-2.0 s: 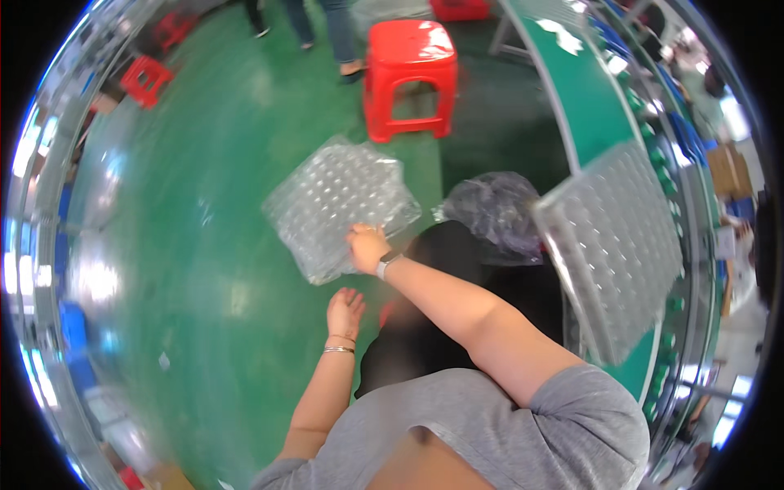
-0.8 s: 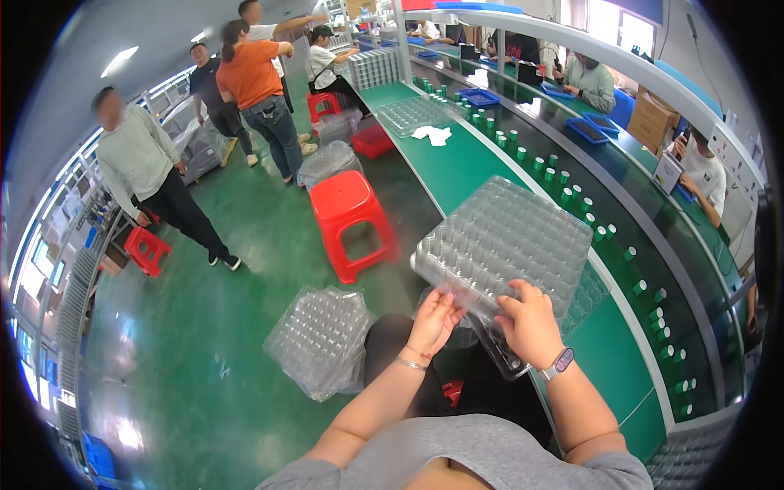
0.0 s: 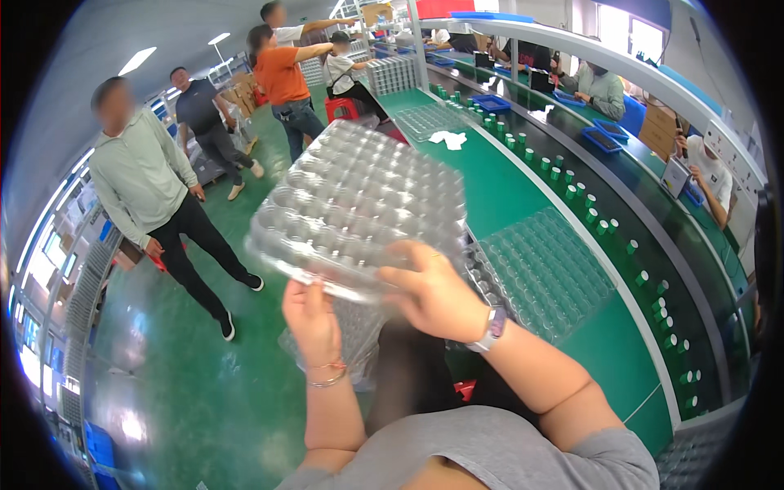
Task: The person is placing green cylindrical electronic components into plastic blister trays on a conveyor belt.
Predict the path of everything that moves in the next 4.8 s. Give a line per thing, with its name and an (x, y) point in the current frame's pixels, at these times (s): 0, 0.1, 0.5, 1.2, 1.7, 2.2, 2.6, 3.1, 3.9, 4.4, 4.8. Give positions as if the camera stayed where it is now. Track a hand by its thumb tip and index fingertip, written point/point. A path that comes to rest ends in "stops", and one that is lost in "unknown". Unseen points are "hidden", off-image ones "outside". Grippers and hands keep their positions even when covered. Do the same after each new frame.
clear plastic blister tray: (361, 208) (330, 242) (344, 334) (358, 366) (364, 369) (372, 376) (395, 384) (386, 399) (375, 406) (375, 406) (372, 399)
clear plastic blister tray: (361, 208) (335, 242) (349, 334) (362, 366) (368, 369) (375, 376) (398, 384) (390, 399) (380, 406) (382, 406) (388, 402)
left hand: (322, 276)/(317, 258) (289, 286)/(293, 276) (326, 309)/(328, 311) (349, 333)/(348, 339) (357, 335)/(355, 342) (362, 344)/(362, 351) (396, 366)/(388, 358) (388, 374)/(383, 373) (375, 362)/(368, 356) (372, 347)/(367, 361) (365, 338)/(360, 352)
right hand: (396, 296)/(387, 271) (368, 316)/(361, 287) (353, 327)/(361, 307) (363, 355)/(358, 347) (374, 360)/(367, 357) (385, 368)/(378, 365) (412, 350)/(414, 337) (404, 365)/(396, 354) (390, 372)/(381, 371) (390, 365)/(389, 378) (408, 359)/(401, 368)

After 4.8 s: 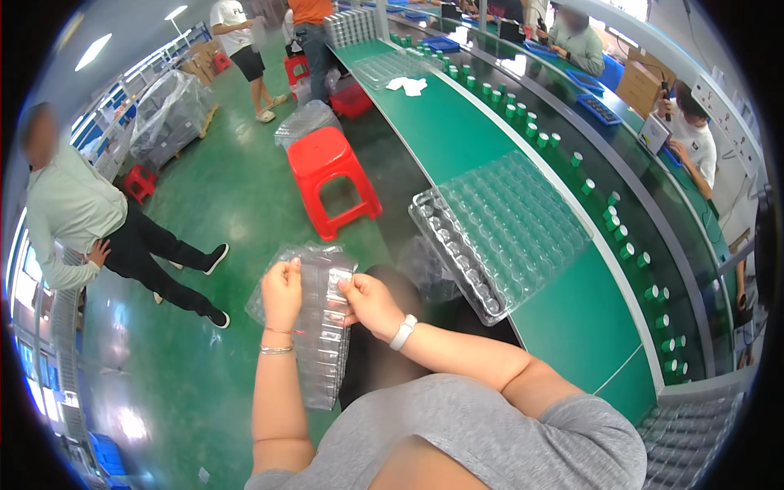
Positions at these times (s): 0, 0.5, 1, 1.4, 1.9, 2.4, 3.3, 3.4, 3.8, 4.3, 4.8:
clear plastic blister tray: (309, 325) (345, 314) (359, 306) (360, 301) (366, 291) (362, 281) (373, 279) (373, 279) (378, 281) (370, 282) (366, 285)
clear plastic blister tray: (326, 328) (345, 314) (359, 306) (360, 301) (366, 291) (362, 281) (373, 279) (373, 279) (378, 281) (370, 282) (366, 285)
pair of green cylindrical components: hidden (647, 285) (647, 285) (647, 285) (651, 281) (640, 396) stops
handful of green cylindrical components: hidden (676, 336) (676, 336) (676, 336) (676, 336) (676, 336) (671, 328) (671, 327) (670, 320) (641, 362) (636, 370)
left hand: (298, 260)/(297, 277) (309, 256)/(303, 273) (324, 254)/(316, 272) (332, 250)/(324, 269) (342, 241)/(330, 258) (342, 233)/(329, 250) (350, 235)/(338, 245) (349, 234)/(339, 246) (353, 236)/(342, 248) (346, 238)/(335, 248) (338, 243)/(327, 251)
right hand: (341, 279)/(337, 291) (329, 312)/(328, 286) (649, 282)/(662, 276) (637, 281)/(660, 271) (642, 273)/(650, 279) (632, 388)/(641, 397) (667, 335)/(678, 332) (669, 333)/(680, 324) (663, 320)/(672, 309) (636, 360)/(648, 350) (671, 343)/(686, 348)

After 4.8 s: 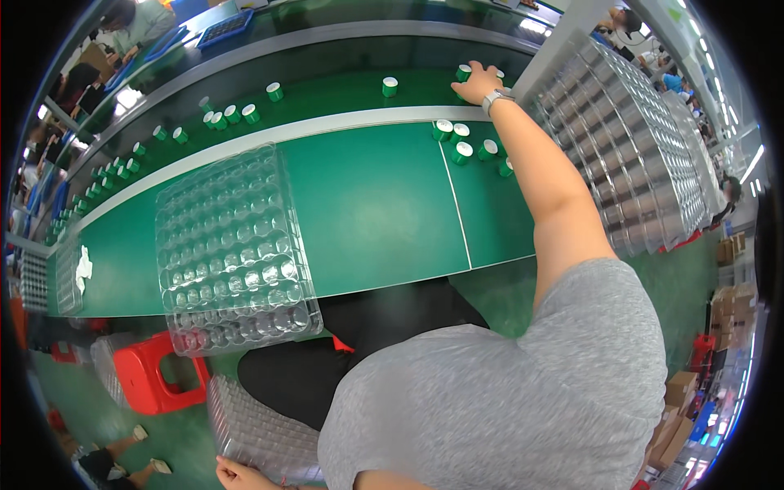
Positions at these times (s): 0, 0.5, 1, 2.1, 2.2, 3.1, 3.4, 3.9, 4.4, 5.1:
clear plastic blister tray: (260, 431) (256, 426) (258, 424) (250, 448) (247, 447) (268, 462) (215, 437) (225, 425) (238, 435) (255, 431)
clear plastic blister tray: (260, 431) (256, 429) (257, 425) (255, 436) (253, 435) (273, 447) (217, 429) (228, 417) (241, 428) (260, 425)
handful of green cylindrical components: (469, 76) (460, 83) (470, 104) hidden hidden hidden hidden hidden hidden hidden
left hand: (218, 455)/(226, 460) (212, 449)/(223, 454) (211, 449)/(224, 456) (224, 455)/(237, 458) (223, 453)/(236, 456) (221, 459)/(239, 463) (248, 469)/(258, 473) (299, 449)/(300, 462) (217, 439)/(216, 441) (218, 431)/(228, 432)
right hand: (453, 80)/(471, 63) (455, 72)/(457, 61) (463, 103)/(455, 89) (256, 443)/(249, 433) (253, 446)/(248, 438) (237, 440)/(246, 441) (223, 423)/(242, 425) (218, 417)/(214, 409) (244, 430)/(234, 424) (243, 426)/(250, 427)

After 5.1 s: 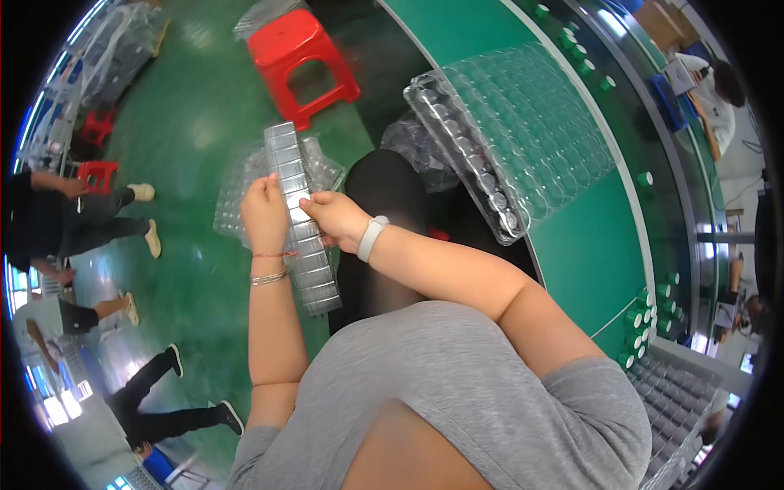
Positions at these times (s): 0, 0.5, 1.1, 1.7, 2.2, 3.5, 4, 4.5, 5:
clear plastic blister tray: (298, 218) (292, 198) (291, 185) (182, 225) (155, 296) (371, 111) (403, 138) (388, 131) (388, 131)
clear plastic blister tray: (304, 218) (312, 199) (298, 183) (331, 113) (274, 190) (269, 203) stops
clear plastic blister tray: (514, 137) (514, 137) (514, 137) (514, 137) (514, 137) (514, 137) (514, 137) (514, 137) (530, 167)
left hand: (274, 172)/(275, 182) (264, 162)/(270, 177) (264, 170)/(259, 176) (142, 248)/(145, 246) (142, 356)/(144, 351) (342, 102)/(348, 103) (388, 163)/(388, 170) (363, 109)/(374, 109) (430, 154)/(439, 151)
right hand: (299, 201)/(297, 208) (315, 179)/(312, 185) (300, 202)/(296, 185) (308, 116)/(297, 101) (286, 210)/(276, 210) (568, 281)/(585, 260) (522, 295)/(559, 277) (531, 291)/(556, 272) (533, 296)/(572, 279)

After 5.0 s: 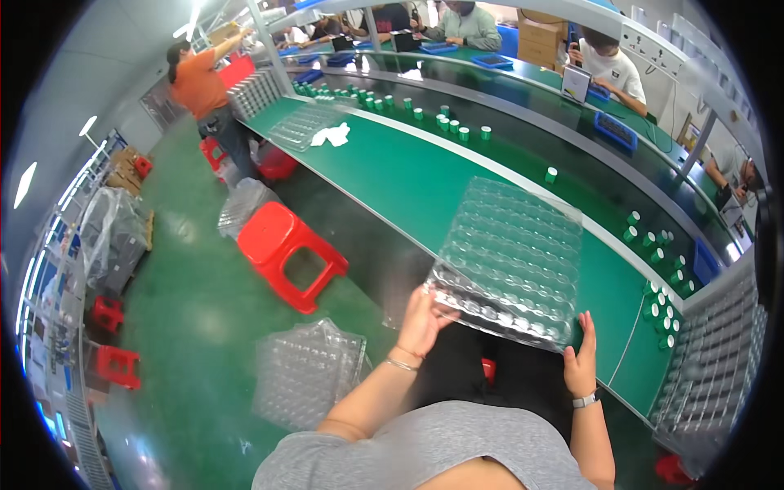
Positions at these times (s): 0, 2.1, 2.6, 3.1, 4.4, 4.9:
clear plastic blister tray: (508, 261) (555, 288) stops
green cylindrical component: (630, 234) (630, 234) (609, 214) (593, 200) (576, 251) (580, 254)
green cylindrical component: (633, 218) (633, 218) (611, 199) (594, 187) (600, 256) (601, 256)
right hand: (557, 349)/(582, 317) (594, 360)/(606, 345) (591, 204)/(609, 190) (591, 187)/(596, 178) (601, 264)/(588, 243) (581, 283)/(596, 244)

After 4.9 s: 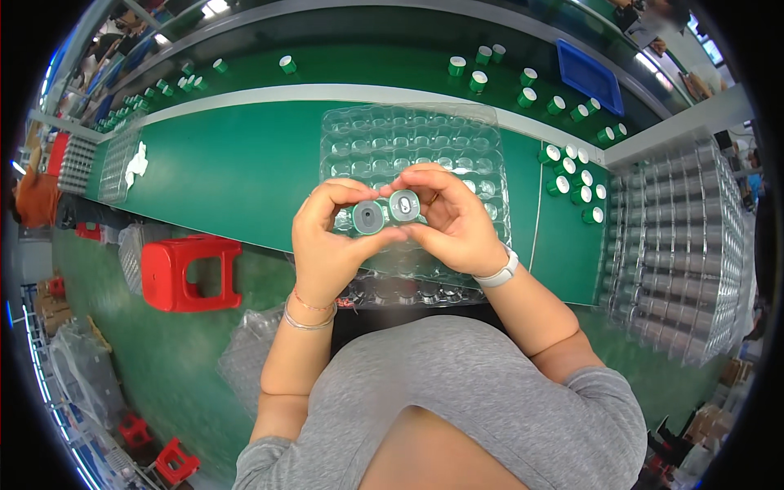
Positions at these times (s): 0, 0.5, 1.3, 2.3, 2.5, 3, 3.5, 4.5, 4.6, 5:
green cylindrical component: (368, 217) (355, 209) (321, 230) (315, 221) (281, 213) (282, 204) (289, 204) stops
green cylindrical component: (404, 206) (381, 200) (346, 215) (335, 210) (287, 196) (285, 187) (294, 189) stops
green cylindrical component: (497, 54) (497, 54) (497, 54) (497, 54) (497, 54) (497, 54) (464, 44) (599, 168) (592, 203) (574, 209)
left hand: (399, 236)/(367, 197) (389, 223)/(372, 188) (349, 238)/(330, 208) (353, 223)/(338, 199) (301, 199)/(296, 185) (277, 197)/(278, 184) (284, 198)/(283, 186) stops
right hand: (406, 233)/(400, 173) (392, 224)/(377, 145) (437, 73)/(441, 59) (534, 190)/(545, 160) (532, 127)/(537, 110) (484, 51)/(487, 34) (464, 57)/(460, 44) (577, 171)/(592, 159) (577, 209)/(589, 199) (562, 216)/(572, 202)

